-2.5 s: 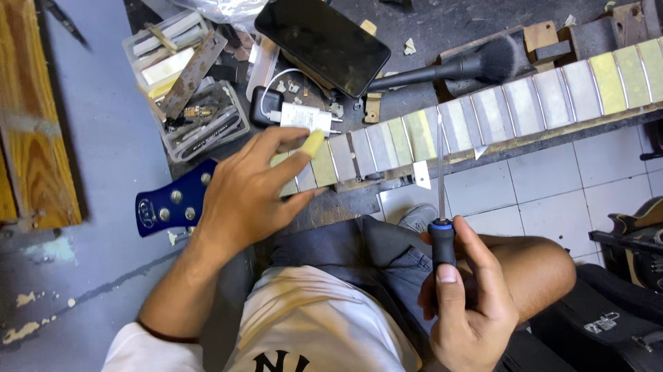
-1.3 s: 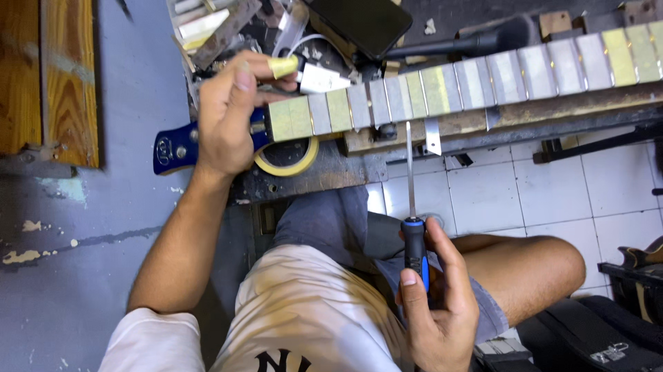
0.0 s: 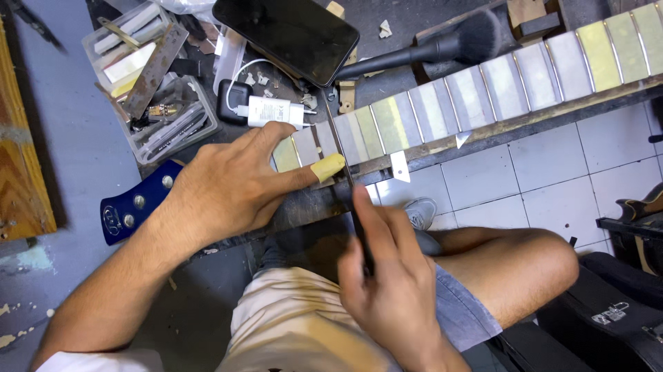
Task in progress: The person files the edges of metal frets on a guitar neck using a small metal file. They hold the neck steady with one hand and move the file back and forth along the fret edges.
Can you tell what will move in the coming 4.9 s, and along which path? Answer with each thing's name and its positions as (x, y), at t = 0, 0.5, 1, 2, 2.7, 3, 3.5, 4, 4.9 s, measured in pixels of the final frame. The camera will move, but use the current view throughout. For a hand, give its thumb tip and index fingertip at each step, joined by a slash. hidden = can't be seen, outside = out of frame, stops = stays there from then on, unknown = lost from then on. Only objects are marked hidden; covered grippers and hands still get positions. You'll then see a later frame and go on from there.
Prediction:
small metal file with blue-black handle: (351, 188) (350, 180) (357, 204) (348, 169) (360, 215) (346, 173) (349, 172) (358, 210) (347, 168)
left hand: (278, 182)/(312, 170) (286, 179)/(311, 172) (275, 183)/(319, 169) (276, 191)/(314, 175) (276, 191)/(317, 173) (291, 187)/(307, 174) (304, 184)/(295, 128) (287, 188)/(314, 177) (298, 198)/(309, 164)
right hand: (357, 251)/(364, 194) (359, 226)/(366, 173) (367, 269)/(365, 213) (352, 237)/(359, 180) (364, 274)/(368, 219) (359, 229)/(365, 174) (361, 232)/(369, 179) (362, 269)/(372, 217) (353, 229)/(362, 176)

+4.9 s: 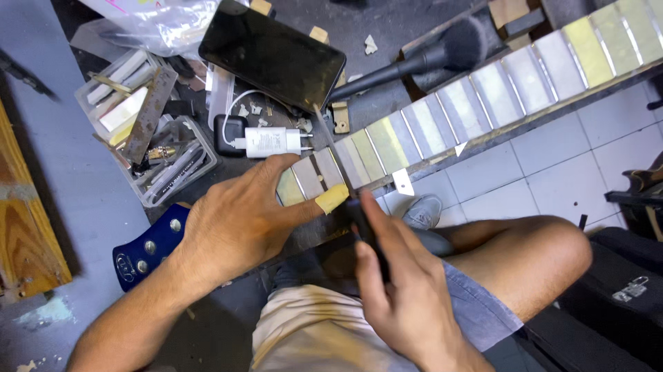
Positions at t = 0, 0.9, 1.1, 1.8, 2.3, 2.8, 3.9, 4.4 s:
small metal file with blue-black handle: (351, 194) (355, 213) (370, 216) (361, 217) (380, 272) (377, 257) (361, 221) (364, 222)
left hand: (305, 224)/(312, 189) (301, 208)/(302, 175) (286, 216)/(320, 199) (288, 210)/(319, 201) (309, 215)/(299, 159) (301, 218)/(327, 195) (297, 213)/(321, 196) (296, 208)/(322, 184)
right hand: (364, 253)/(367, 200) (375, 266)/(374, 215) (388, 269)/(388, 215) (372, 270)/(366, 215) (399, 320)/(355, 319) (416, 314)/(388, 252) (379, 287)/(363, 305) (385, 272)/(371, 298)

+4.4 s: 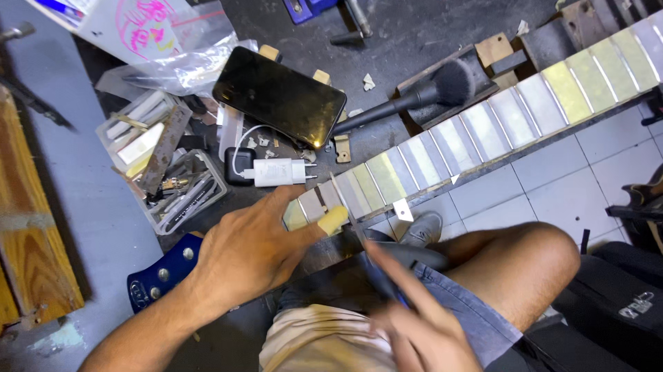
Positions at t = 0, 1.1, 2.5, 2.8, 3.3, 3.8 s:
small metal file with blue-black handle: (365, 252) (360, 246) (368, 261) (377, 261) (359, 241) (365, 247)
left hand: (302, 238)/(325, 216) (304, 252)/(324, 230) (318, 234)/(297, 197) (300, 241)/(324, 238) (303, 245)/(326, 230) (306, 238)/(322, 234)
right hand: (386, 301)/(373, 327) (382, 309)/(379, 336) (394, 323)/(384, 354) (400, 307)/(380, 327) (388, 303)/(375, 324) (388, 298)/(373, 315)

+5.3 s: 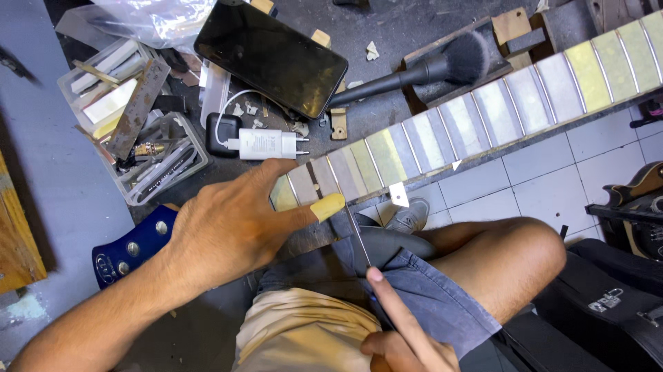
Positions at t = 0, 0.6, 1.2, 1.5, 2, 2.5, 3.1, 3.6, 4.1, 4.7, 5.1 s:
small metal file with blue-black handle: (371, 279) (345, 215) (358, 239) (352, 227) (344, 207) (344, 214) (356, 238) (372, 277) (367, 278) (373, 278) (371, 268)
left hand: (308, 221)/(297, 168) (292, 225)/(308, 211) (289, 224)/(310, 206) (284, 222)/(310, 209) (282, 221)/(318, 201) (285, 232)/(314, 207) (288, 225)/(320, 208) (305, 227)/(292, 163) (300, 226)/(309, 215) (289, 224)/(313, 211) (289, 222)/(310, 213)
right hand: (389, 326)/(367, 351) (365, 287)/(369, 315) (376, 303)/(354, 307) (372, 289)/(356, 298) (360, 289)/(357, 287) (360, 280)/(352, 284) (369, 302)/(353, 314) (382, 320)/(374, 347) (395, 328)/(377, 352) (406, 327)/(383, 363) (379, 318)/(374, 345)

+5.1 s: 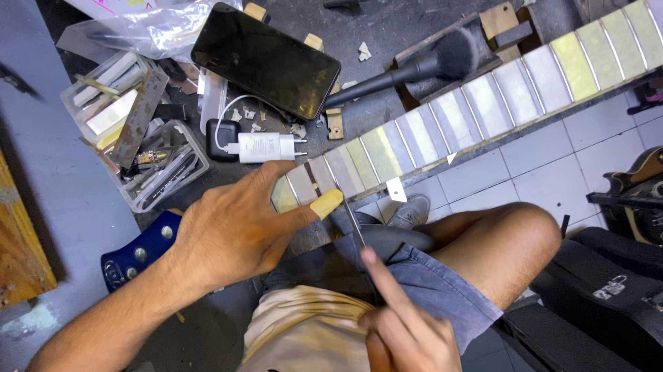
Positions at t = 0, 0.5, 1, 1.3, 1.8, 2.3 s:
small metal file with blue-black handle: (368, 261) (360, 235) (364, 255) (354, 235) (359, 244) (367, 262)
right hand: (378, 309)/(374, 335) (381, 275)/(378, 295) (390, 300)/(378, 329) (362, 292)/(359, 305) (372, 288)/(368, 312) (373, 300)/(370, 330)

